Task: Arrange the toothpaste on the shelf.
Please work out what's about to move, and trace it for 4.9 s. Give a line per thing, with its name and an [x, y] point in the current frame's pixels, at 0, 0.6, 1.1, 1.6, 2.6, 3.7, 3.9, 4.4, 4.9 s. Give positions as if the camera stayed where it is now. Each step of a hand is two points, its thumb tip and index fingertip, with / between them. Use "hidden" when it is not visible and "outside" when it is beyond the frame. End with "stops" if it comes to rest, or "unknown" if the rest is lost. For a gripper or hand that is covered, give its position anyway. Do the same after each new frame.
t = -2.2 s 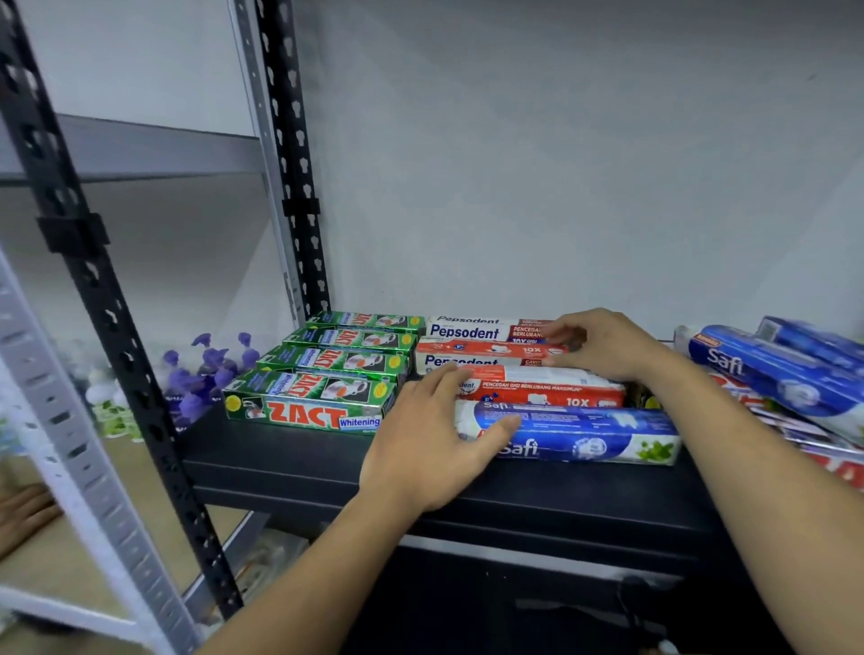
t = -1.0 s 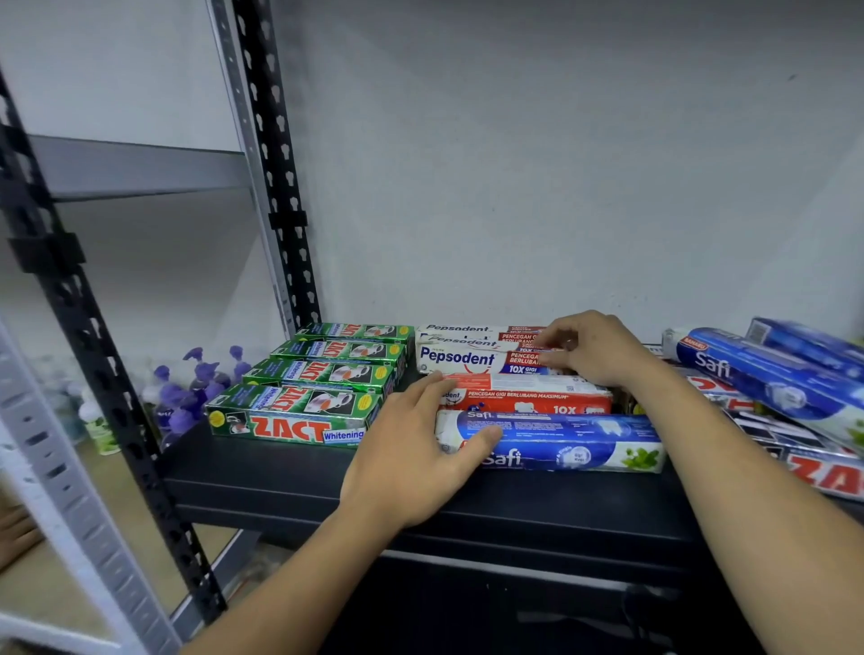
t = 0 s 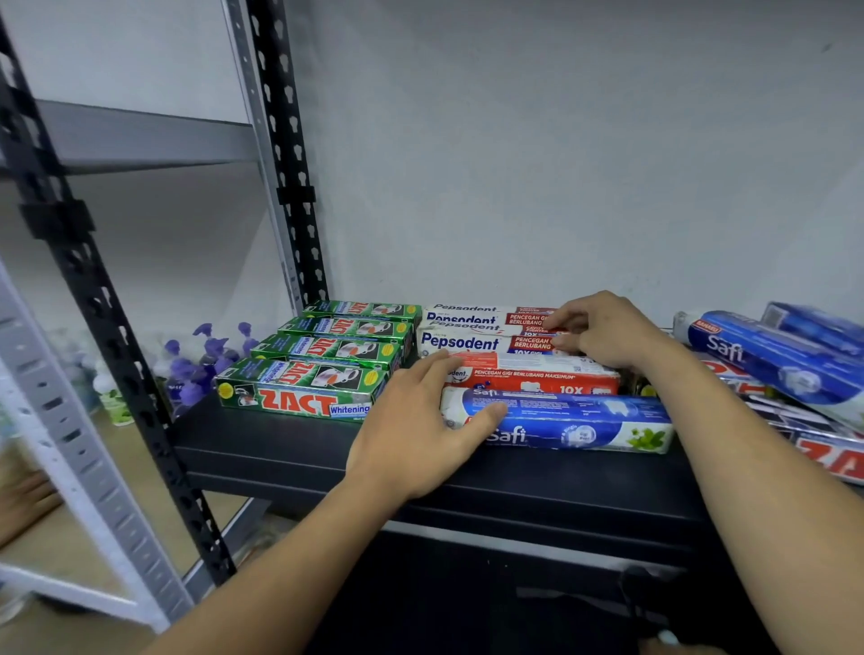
white and light blue Pepsodent mint box: hidden [632, 333] [613, 338] [609, 333] [545, 342] [554, 471] [575, 476] [515, 469] [516, 471]
blue Safi toothpaste box: [558, 423] [558, 423] [558, 423] [558, 423] [558, 423] [558, 423] [558, 423] [554, 420] [570, 399]
left hand: [500, 401]/[462, 347] [500, 400]/[462, 351] [501, 401]/[464, 348] [500, 400]/[464, 347] [498, 403]/[469, 353] [477, 484]/[456, 425] [472, 487]/[455, 431] [411, 474]/[404, 444] [410, 472]/[406, 446]
right hand: [551, 339]/[545, 323] [607, 312]/[602, 298] [595, 336]/[601, 326] [611, 341]/[605, 317] [542, 346]/[503, 302] [572, 438]/[575, 433] [633, 392]/[620, 384] [638, 426]/[614, 394] [641, 365]/[617, 342]

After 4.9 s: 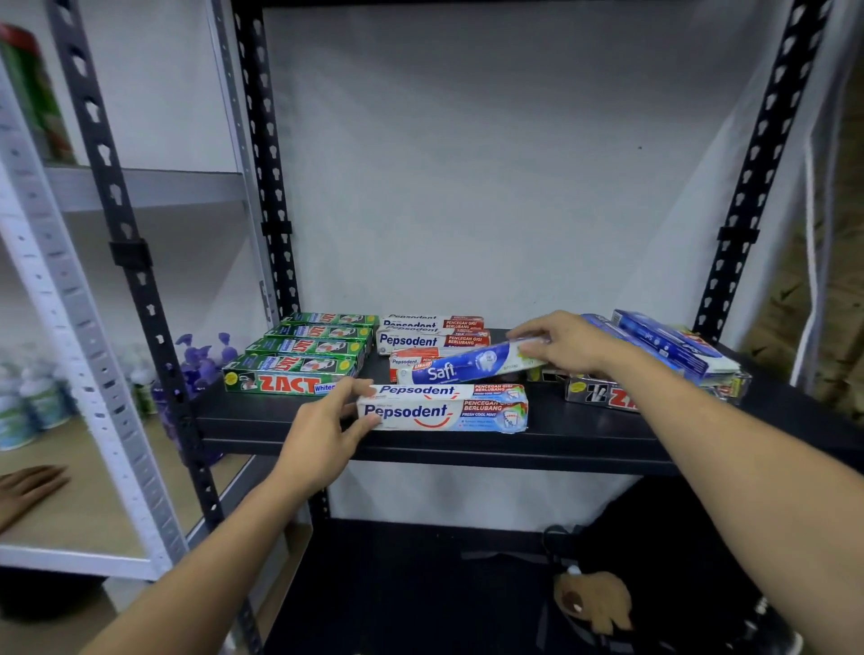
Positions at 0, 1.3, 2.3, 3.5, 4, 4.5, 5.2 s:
white and light blue Pepsodent mint box: [443, 409] [458, 407] [458, 406] [475, 391] stops
blue Safi toothpaste box: [473, 363] [499, 372] [518, 357] [612, 322] [619, 322] stops
left hand: [377, 416]/[374, 399] [395, 416]/[391, 398] [396, 413]/[391, 395] [422, 403]/[414, 379] [360, 354]/[347, 343] [337, 355]/[329, 339] [336, 359]/[329, 351]
right hand: [520, 346]/[509, 334] [550, 381]/[533, 353] [561, 363]/[554, 327] [619, 322]/[656, 294] [499, 341]/[496, 334] [452, 359]/[441, 346] [460, 363]/[453, 343]

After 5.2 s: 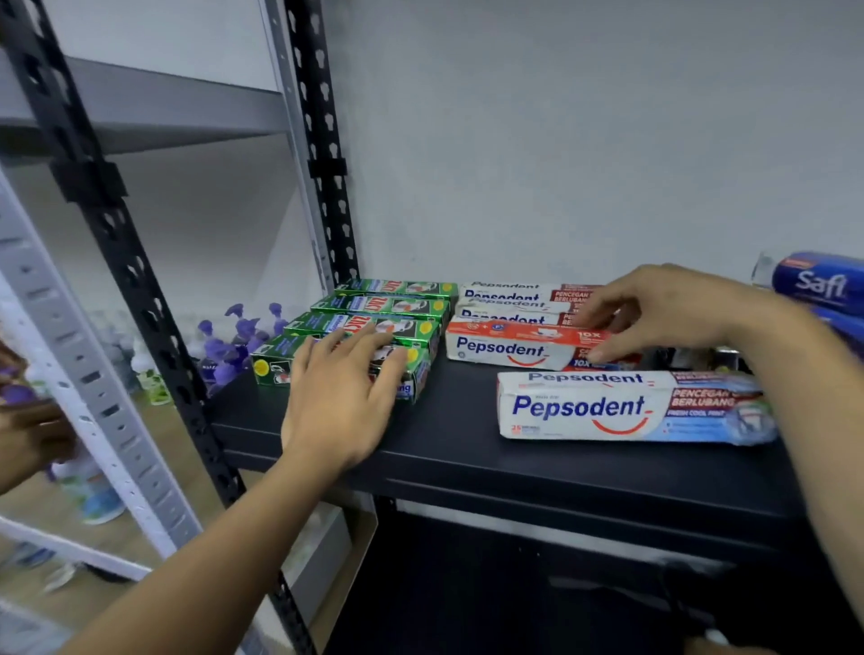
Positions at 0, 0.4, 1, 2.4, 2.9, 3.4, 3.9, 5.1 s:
white and light blue Pepsodent mint box: [635, 408] [635, 408] [635, 408] [635, 408] [635, 408] [628, 410] [556, 384] [554, 377]
left hand: [398, 349]/[390, 334] [398, 349]/[392, 336] [397, 350]/[391, 335] [399, 350]/[389, 336] [400, 349]/[391, 337] [400, 351]/[390, 337] [417, 352]/[419, 342] [543, 384]/[560, 352]
right hand: [592, 360]/[577, 327] [599, 328]/[587, 328] [603, 356]/[587, 329] [623, 322]/[613, 310] [630, 291]/[621, 288] [708, 423]/[689, 384] [617, 423]/[649, 347] [637, 407]/[662, 373]

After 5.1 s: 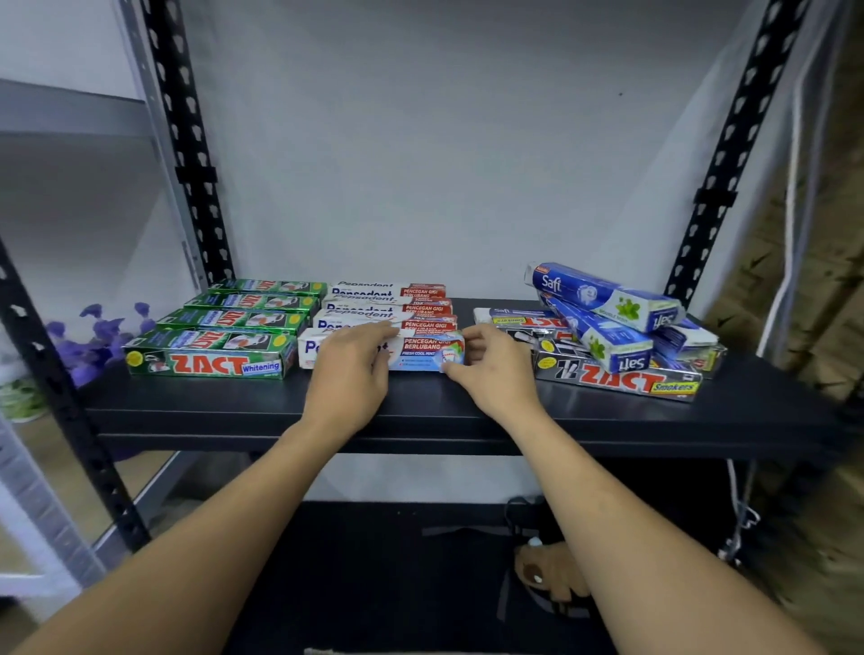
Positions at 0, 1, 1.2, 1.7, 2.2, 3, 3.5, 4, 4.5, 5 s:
blue Safi toothpaste box: [603, 297] [611, 290] [671, 286] [761, 354] [797, 366] outside stops
blue Safi toothpaste box: [598, 332] [598, 332] [598, 332] [598, 332] [598, 332] [587, 327] [610, 325] [641, 323] [743, 305] [739, 343]
left hand: [378, 354]/[391, 331] [592, 364]/[576, 335] [591, 365]/[575, 335] [589, 364]/[576, 335] [588, 364]/[575, 336] [563, 363]/[568, 350] [570, 380]/[560, 337] [560, 372]/[554, 359] stops
right hand: [441, 365]/[457, 342] [642, 306]/[647, 271] [704, 306]/[715, 268] [739, 390]/[771, 359] [752, 391]/[844, 372] [638, 331]/[647, 321] [647, 343]/[662, 312] [714, 333]/[708, 332] [834, 302]/[828, 303] [764, 361]/[796, 334]

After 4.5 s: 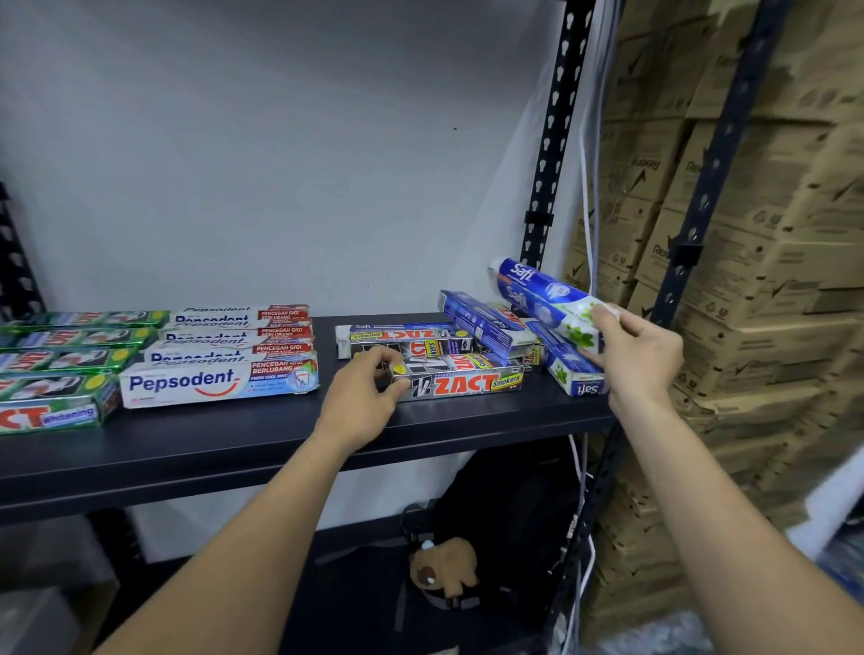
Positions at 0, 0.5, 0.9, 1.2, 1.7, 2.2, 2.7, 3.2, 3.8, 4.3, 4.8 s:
blue Safi toothpaste box: [556, 308] [561, 339] [569, 336] stops
blue Safi toothpaste box: [483, 324] [483, 324] [476, 319] [479, 321] [505, 351] [515, 367] [446, 359] [429, 364] stops
silver Zact Smokers box: [454, 377] [452, 379] [434, 382] [429, 386] [416, 392] [395, 399] [394, 399] [417, 394] stops
left hand: [407, 380]/[404, 360] [404, 385]/[404, 364] [382, 390]/[382, 371] [371, 392]/[369, 372] [355, 398]/[356, 378] [324, 405]/[330, 385] [324, 407]/[330, 386] [356, 366]/[354, 359] [350, 335]/[348, 319] [344, 319]/[348, 300] [346, 315]/[344, 309]
right hand: [597, 303]/[595, 304] [564, 353]/[585, 330] [495, 349]/[501, 322] [494, 343]/[496, 322] [521, 393]/[527, 346] [556, 406]/[540, 352] [510, 375]/[470, 350] [468, 310]/[456, 305] [428, 329]/[424, 320] [421, 325]/[422, 313] [422, 318]/[415, 312]

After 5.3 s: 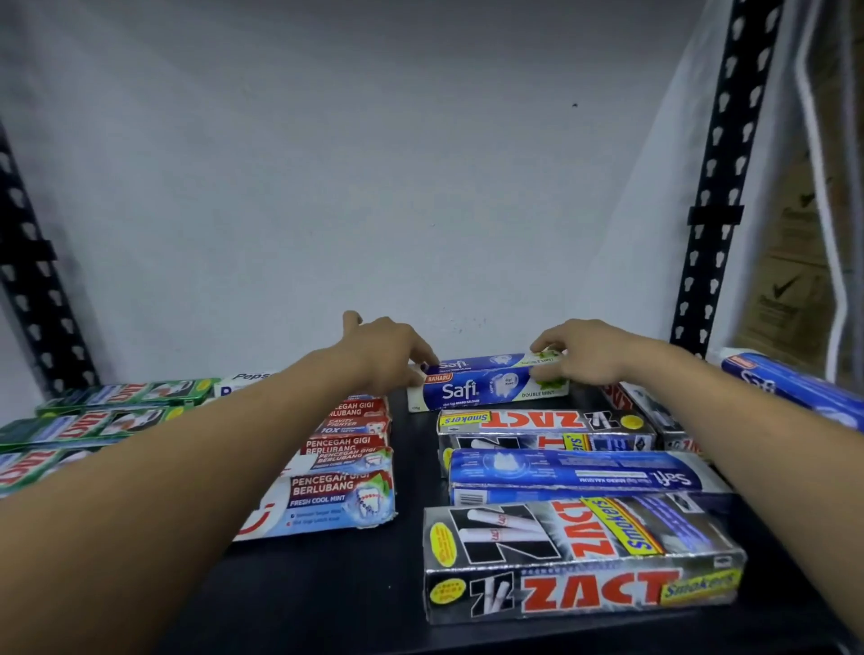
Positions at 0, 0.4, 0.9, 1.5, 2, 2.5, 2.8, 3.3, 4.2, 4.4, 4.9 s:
blue Safi toothpaste box: [587, 475] [587, 475] [587, 475] [587, 475] [587, 475] [577, 471] [574, 455] [584, 468] [587, 487] [592, 505] [601, 482]
blue Safi toothpaste box: [489, 382] [482, 378] [473, 374] [474, 373] [489, 388] stops
left hand: [433, 373]/[437, 352] [419, 366]/[421, 348] [405, 357]/[403, 346] [407, 363]/[405, 346] [472, 381]/[473, 368] [469, 473]/[468, 460] [454, 443]/[462, 431] [446, 459]/[424, 437] [441, 504]/[434, 431] [439, 501]/[440, 449] [453, 511]/[438, 449]
right hand: [528, 368]/[532, 349] [536, 374]/[530, 340] [524, 371]/[518, 337] [519, 376]/[520, 337] [623, 410]/[616, 385] [708, 502]/[678, 455] [728, 473]/[692, 434] [757, 436]/[721, 392] [757, 487]/[720, 417] [761, 485]/[718, 428] [749, 481]/[753, 431]

